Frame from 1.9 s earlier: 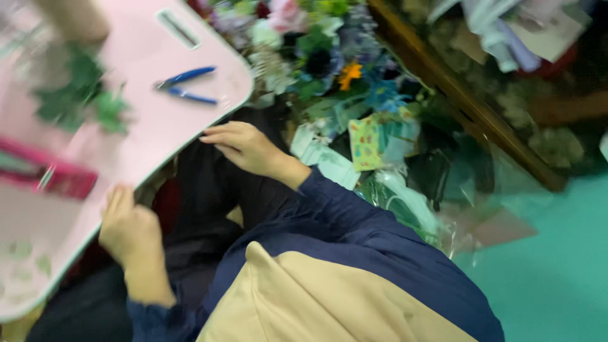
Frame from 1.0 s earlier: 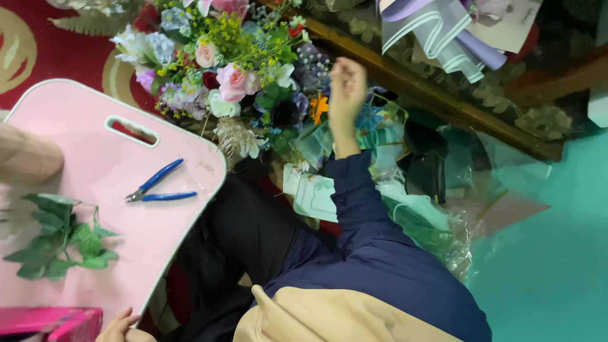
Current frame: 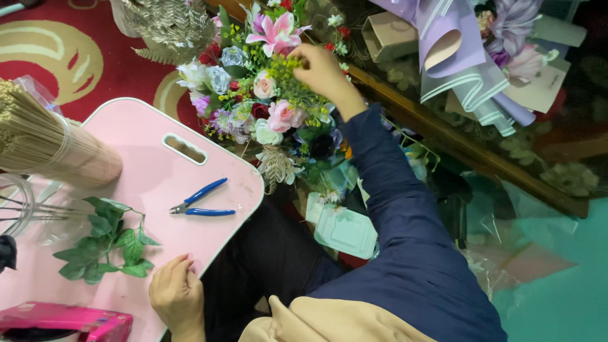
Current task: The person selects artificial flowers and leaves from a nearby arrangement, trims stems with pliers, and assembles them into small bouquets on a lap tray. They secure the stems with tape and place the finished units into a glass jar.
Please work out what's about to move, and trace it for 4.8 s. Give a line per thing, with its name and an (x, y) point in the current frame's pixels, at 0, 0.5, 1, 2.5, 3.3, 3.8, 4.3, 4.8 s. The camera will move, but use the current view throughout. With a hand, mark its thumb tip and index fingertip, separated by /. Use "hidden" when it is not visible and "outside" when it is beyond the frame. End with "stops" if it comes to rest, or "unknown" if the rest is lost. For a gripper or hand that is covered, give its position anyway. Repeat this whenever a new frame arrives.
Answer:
purple and magenta flower sprig: hidden hidden hidden hidden (211, 119) (216, 93) (200, 107) (216, 105)
left hand: (180, 270)/(192, 263) (181, 266)/(194, 261) (186, 259)/(196, 256) (184, 263)/(194, 257) (182, 262)/(193, 255) stops
right hand: (297, 71)/(288, 60) (297, 65)/(284, 38) (323, 27)/(323, 28) (232, 106)/(229, 103) (226, 138)/(219, 108) (241, 85)/(221, 78) (210, 121)/(202, 85) (228, 72)/(231, 66)

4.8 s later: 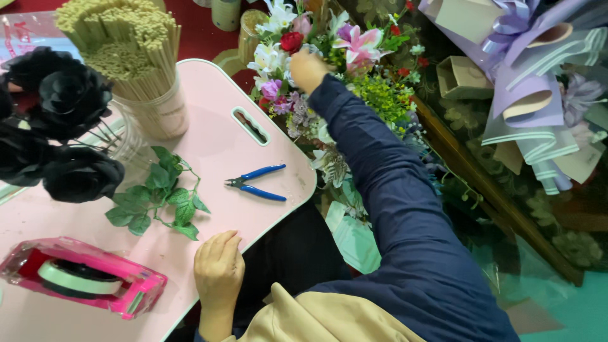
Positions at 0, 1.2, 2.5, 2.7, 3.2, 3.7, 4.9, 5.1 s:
white flower bunch with green leaves: (268, 63) (267, 63) (290, 32) (296, 18) (349, 14) (244, 140) (300, 111) (302, 79)
purple and magenta flower sprig: (275, 96) (279, 77) (327, 38) hidden hidden hidden (165, 159) (133, 197)
left hand: (228, 243)/(240, 238) (228, 240)/(239, 238) (229, 243)/(240, 238) (230, 244)/(241, 240) (239, 256)/(221, 244) (271, 192)/(266, 180) (221, 253)/(208, 237) (217, 279)/(199, 270)
right hand: (299, 69)/(302, 64) (268, 107)/(264, 107) (303, 76)/(300, 66) (307, 58)/(307, 48) (343, 46)/(339, 52) (316, 190)/(307, 167) (301, 199)/(290, 185) (320, 162)/(314, 152)

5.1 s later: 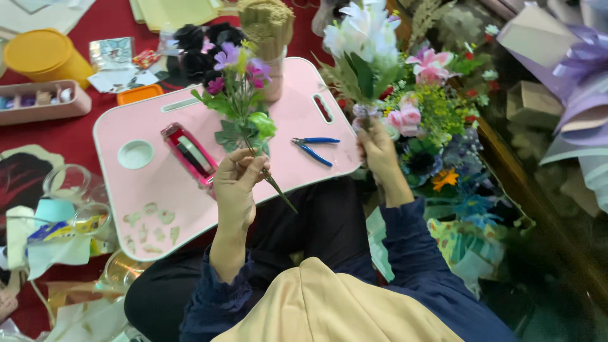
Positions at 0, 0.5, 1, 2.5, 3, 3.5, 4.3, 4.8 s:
blue-handled cutting pliers: (310, 146) (310, 146) (310, 146) (273, 201) (264, 190) stops
white flower bunch with green leaves: (363, 65) (347, 52) (310, 92) stops
purple and magenta flower sprig: (237, 90) (131, 127) (178, 137) (137, 129) (152, 144) (157, 143) (169, 139) (165, 140)
left hand: (262, 158)/(254, 148) (203, 188)/(191, 186) (240, 181)/(231, 182) (218, 160)/(206, 163) (233, 160)/(223, 166) (240, 161)/(231, 170) stops
right hand: (362, 131)/(359, 122) (343, 117)/(343, 99) (317, 138)/(320, 121) (272, 207)/(260, 201) (264, 192)/(255, 196) (262, 187)/(255, 196) (262, 191)/(262, 202) (261, 195)/(251, 195)

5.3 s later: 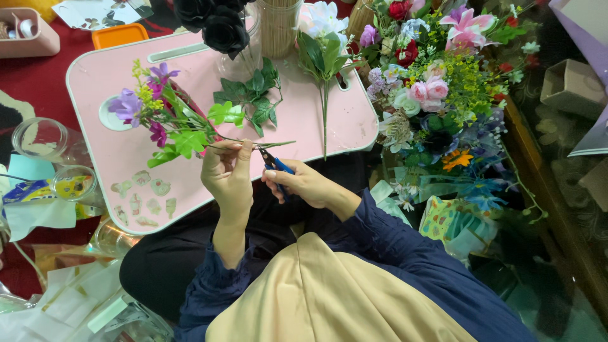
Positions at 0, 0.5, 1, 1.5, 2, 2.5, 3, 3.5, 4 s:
blue-handled cutting pliers: (275, 168) (274, 171) (277, 176) (303, 154) (365, 131) (366, 131) (336, 148) (351, 160) (304, 166)
purple and magenta flower sprig: (161, 108) (157, 138) (153, 134) (194, 101) (337, 23) (350, 18) (286, 45) (202, 80) (179, 129)
small purple flower sprig with yellow buds: hidden hidden hidden hidden (216, 69) (280, 82) (281, 85) stops
left hand: (249, 142)/(239, 149) (232, 141)/(238, 135) (222, 133)/(222, 117) (263, 127)/(258, 104) (256, 119)/(251, 101) (290, 126)/(275, 101) (307, 116)/(305, 103) (274, 113)/(269, 108) (269, 132)/(264, 131)
right hand: (268, 172)/(266, 182) (262, 182)/(270, 186) (265, 186)/(275, 193) (289, 169)/(292, 154) (340, 142)/(351, 130) (340, 142)/(351, 131) (313, 164)/(319, 149) (337, 180)/(327, 166) (306, 173)/(291, 177)

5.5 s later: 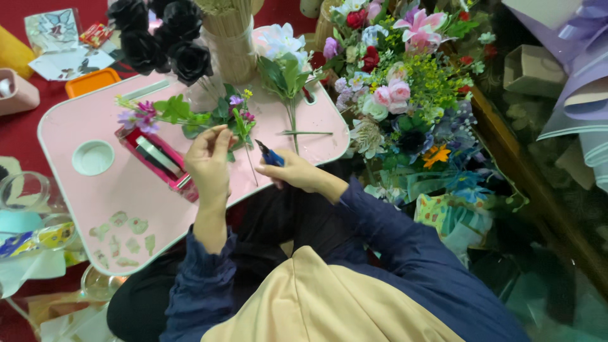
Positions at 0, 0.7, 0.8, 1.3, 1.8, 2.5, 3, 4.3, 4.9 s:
blue-handled cutting pliers: (270, 156) (360, 107) (390, 103) (391, 167) (325, 140) (308, 136) stops
purple and magenta flower sprig: (160, 114) (225, 107) (232, 111) (273, 117) (247, 104) (209, 109) (208, 127) (189, 160) (106, 156)
green stem offcut: (306, 133) (363, 99) (372, 94) (375, 162) hidden hidden hidden hidden hidden
left hand: (227, 130)/(225, 127) (249, 153)/(243, 141) (254, 156)/(250, 144) (264, 156)/(262, 143) (250, 162)/(244, 153) (232, 170)/(225, 163) (237, 175)/(232, 169) (224, 180)/(226, 177) (151, 176)/(152, 178)
right hand: (256, 169)/(263, 170) (343, 115)/(346, 104) (366, 112)/(374, 101) (377, 179)/(379, 169) (322, 148)/(317, 127) (220, 168)/(217, 151) (226, 176)/(227, 163) (249, 198)/(246, 187) (258, 197)/(255, 187)

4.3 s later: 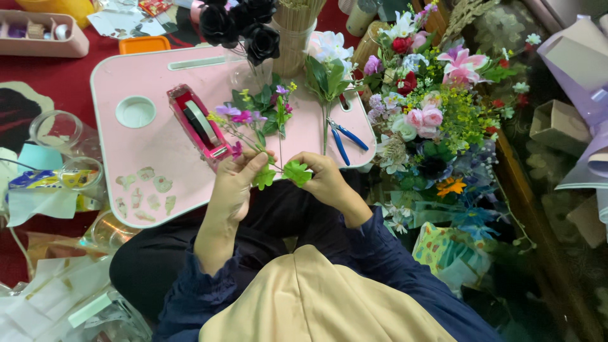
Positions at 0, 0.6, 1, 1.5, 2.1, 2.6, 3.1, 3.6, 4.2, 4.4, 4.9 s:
blue-handled cutting pliers: (343, 137) (343, 137) (343, 137) (343, 137) (343, 137) (343, 137) (343, 137) (341, 135) (360, 69) outside outside
purple and magenta flower sprig: (239, 128) (174, 104) (175, 106) (208, 110) (241, 118) (224, 107) (197, 134) (204, 135) (244, 110) (249, 105) (246, 105)
bright green leaf pair: (285, 175) (281, 176) (258, 110) (247, 121) (247, 121) (247, 121) (247, 121) (247, 121) hidden hidden hidden
left hand: (265, 155)/(267, 153) (207, 133)/(206, 135) (216, 146)/(205, 134) (237, 151)/(224, 136) (259, 157)/(249, 144) (244, 149)/(236, 138) (236, 168)/(231, 162) (240, 177)/(233, 172) (263, 149)/(259, 146) stops
right hand: (284, 177)/(284, 166) (289, 180)/(288, 170) (264, 122)/(266, 116) (234, 153)/(236, 130) (249, 144)/(245, 132) (262, 146)/(259, 134) (260, 181)/(257, 168) (335, 134)/(343, 119) (343, 67)/(346, 65) outside outside

